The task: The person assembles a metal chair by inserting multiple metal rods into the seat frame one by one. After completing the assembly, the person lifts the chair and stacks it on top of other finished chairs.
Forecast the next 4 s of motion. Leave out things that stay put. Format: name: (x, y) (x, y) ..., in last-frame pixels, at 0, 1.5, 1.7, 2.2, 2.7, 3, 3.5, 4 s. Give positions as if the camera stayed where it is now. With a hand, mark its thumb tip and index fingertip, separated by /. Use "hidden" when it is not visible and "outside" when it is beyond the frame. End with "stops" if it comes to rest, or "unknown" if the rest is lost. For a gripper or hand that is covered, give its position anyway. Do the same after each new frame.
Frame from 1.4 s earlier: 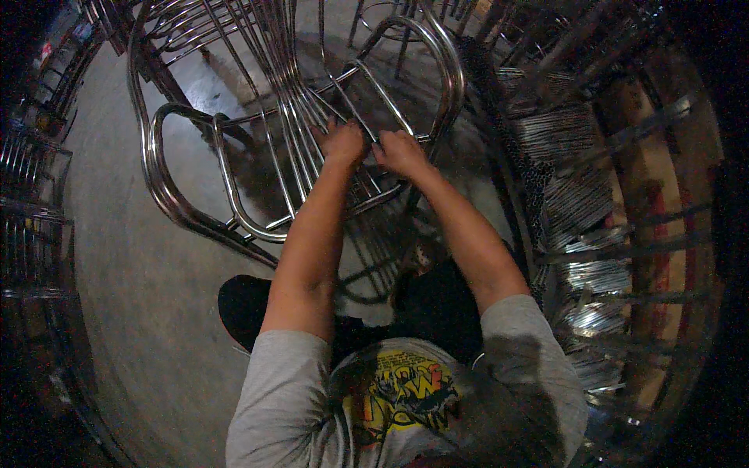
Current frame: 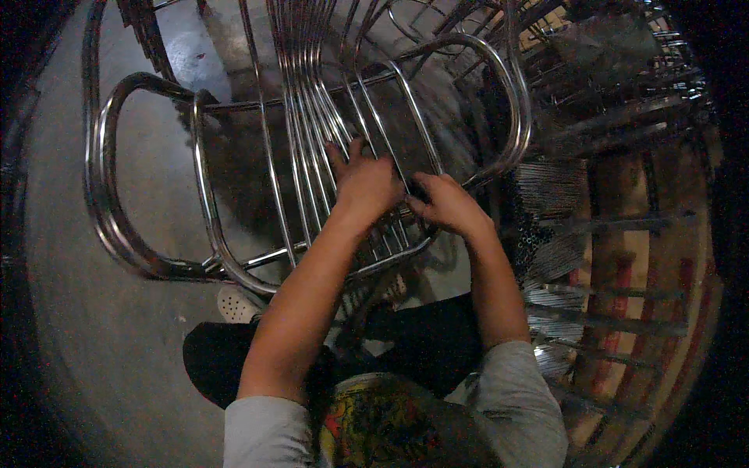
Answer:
left hand: (396, 178)/(384, 163) (384, 162)/(376, 147) (382, 159)/(375, 144) (385, 167)/(375, 144) (387, 160)/(379, 149) (387, 162)/(378, 149) (387, 167)/(367, 136) (362, 169)/(341, 138)

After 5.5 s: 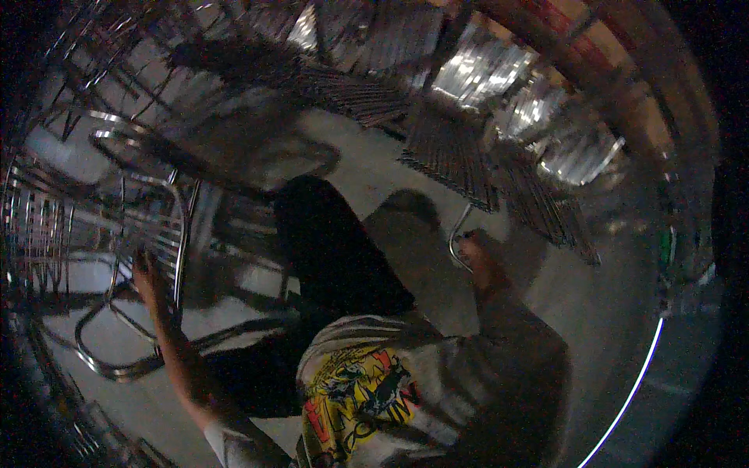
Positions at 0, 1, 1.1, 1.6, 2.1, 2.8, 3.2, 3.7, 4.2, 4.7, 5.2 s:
bent chrome rod: (453, 242) (266, 181) (215, 182) (95, 235) (100, 304) (110, 287) (109, 290) (111, 276) (111, 281) (117, 270) (121, 270)
left hand: (147, 255)/(138, 251) (132, 278)/(114, 247) (104, 321)/(92, 261) (161, 305)/(162, 290) (142, 286)/(148, 285) (155, 276)/(164, 277) (152, 278)/(159, 278) (146, 279)/(153, 278) (140, 283)/(146, 279) (144, 277)/(152, 281) (140, 275)/(147, 276)
right hand: (461, 233)/(468, 235) (262, 207)/(266, 199) (232, 226)/(230, 214) (145, 257)/(125, 248) (163, 312)/(167, 306) (176, 297)/(181, 295) (171, 299)/(177, 298) (181, 291)/(191, 294) (181, 279)/(192, 273) (178, 287)/(190, 277) (180, 288)/(192, 291)

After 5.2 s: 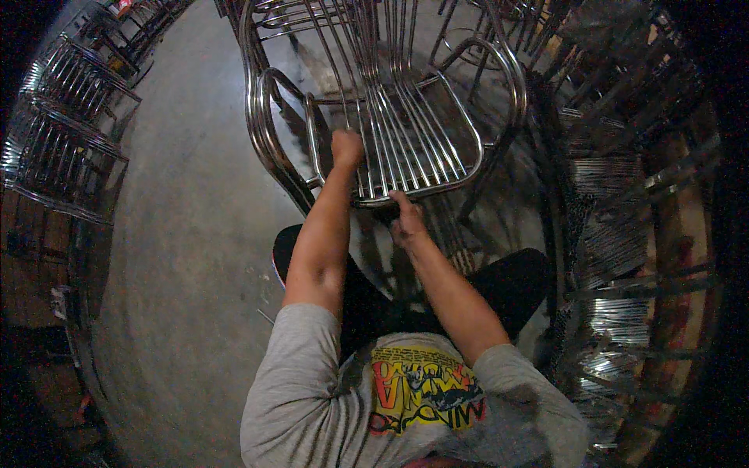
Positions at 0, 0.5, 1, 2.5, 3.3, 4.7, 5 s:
bent chrome rod: (344, 103) (340, 105) (330, 92) hidden (346, 95) stops
bent chrome rod: hidden hidden hidden hidden (428, 101) (426, 67) (424, 68)
left hand: (352, 128)/(349, 135) (349, 142)/(348, 145) (330, 121)/(318, 119) (348, 117)/(337, 101) (437, 133)/(454, 155) unknown
right hand: (392, 189)/(392, 202) (388, 191)/(385, 200) (592, 354)/(590, 346) unknown

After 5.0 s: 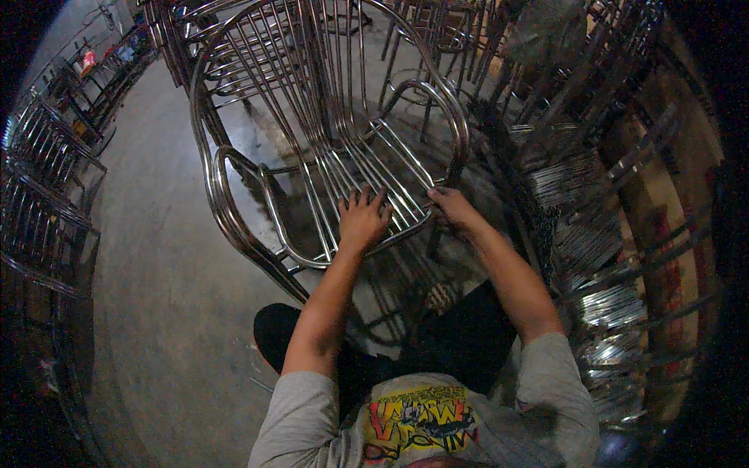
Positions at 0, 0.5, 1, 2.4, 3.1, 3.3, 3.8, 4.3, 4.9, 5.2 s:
bent chrome rod: (371, 121) (358, 124) (365, 127) (344, 134) (356, 135) (372, 123) (352, 136) (369, 119) (364, 123) (363, 124)
left hand: (389, 209)/(380, 189) (392, 209)/(382, 189) (388, 202)/(372, 176) (344, 120)/(321, 109) (379, 208)/(367, 191) stops
right hand: (427, 191)/(427, 195) (407, 189)/(416, 188) (424, 197)/(431, 191) (398, 265)/(399, 259) (428, 199)/(424, 212) (427, 194)/(424, 204) (418, 195)/(417, 204) (419, 185)/(426, 185) (411, 178)/(422, 176) (412, 176)/(426, 175)

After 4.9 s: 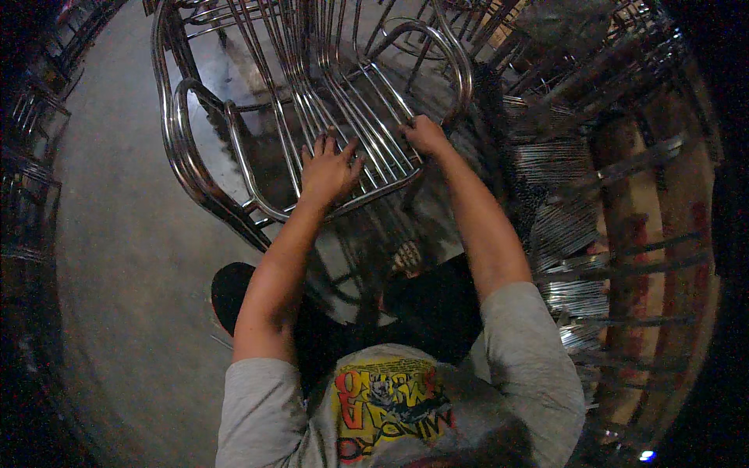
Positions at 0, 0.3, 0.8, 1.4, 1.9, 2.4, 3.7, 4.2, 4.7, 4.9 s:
bent chrome rod: (356, 62) (354, 63) (345, 70) stops
bent chrome rod: hidden hidden hidden hidden hidden hidden (550, 462) (503, 400) (274, 104) (230, 128)
left hand: (363, 160)/(353, 138) (363, 160)/(353, 138) (363, 162)/(352, 139) (359, 163)/(349, 140) (319, 126)/(309, 106) (286, 128)/(278, 112) (282, 128)/(274, 105) (189, 144)/(151, 132) (179, 154)/(163, 147) (178, 153)/(161, 146)
right hand: (398, 129)/(409, 128) (399, 127)/(413, 128) (392, 131)/(402, 128) (413, 142)/(417, 132) (556, 419)/(553, 420) (504, 436)/(505, 440) (539, 454)/(539, 450) (591, 282)/(608, 257) (303, 227)/(304, 232) (287, 230)/(287, 237)

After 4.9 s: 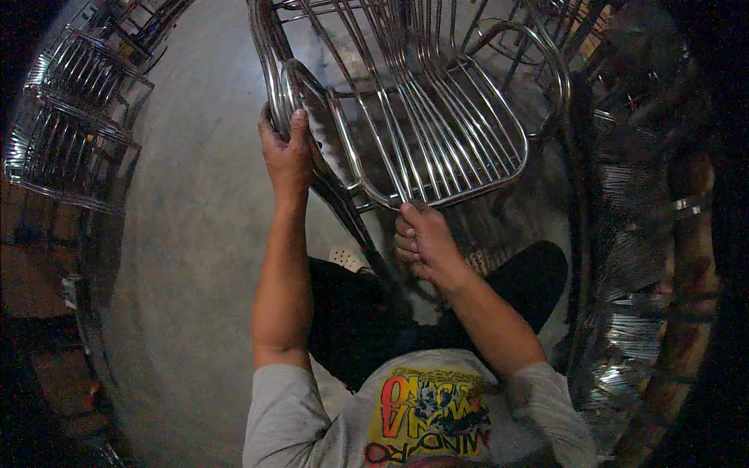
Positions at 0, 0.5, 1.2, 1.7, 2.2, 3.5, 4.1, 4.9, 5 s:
bent chrome rod: (358, 96) (358, 94) (362, 94) (390, 87) (382, 102) (357, 91) (353, 92) (362, 90) (361, 90)
left hand: (300, 112)/(278, 105) (300, 112)/(283, 107) (302, 112)/(281, 107) (304, 112)/(282, 109) (306, 112)/(280, 107) (376, 137)/(377, 145) (369, 133)/(369, 138) (375, 127)/(375, 132) (375, 127)/(377, 133)
right hand: (406, 206)/(404, 213) (394, 196)/(388, 199) (394, 192)/(387, 193) (422, 180)/(418, 181) (425, 166)/(422, 171) (425, 204)/(411, 213) (428, 190)/(420, 195) (426, 196)/(420, 202) (426, 196)/(419, 201)

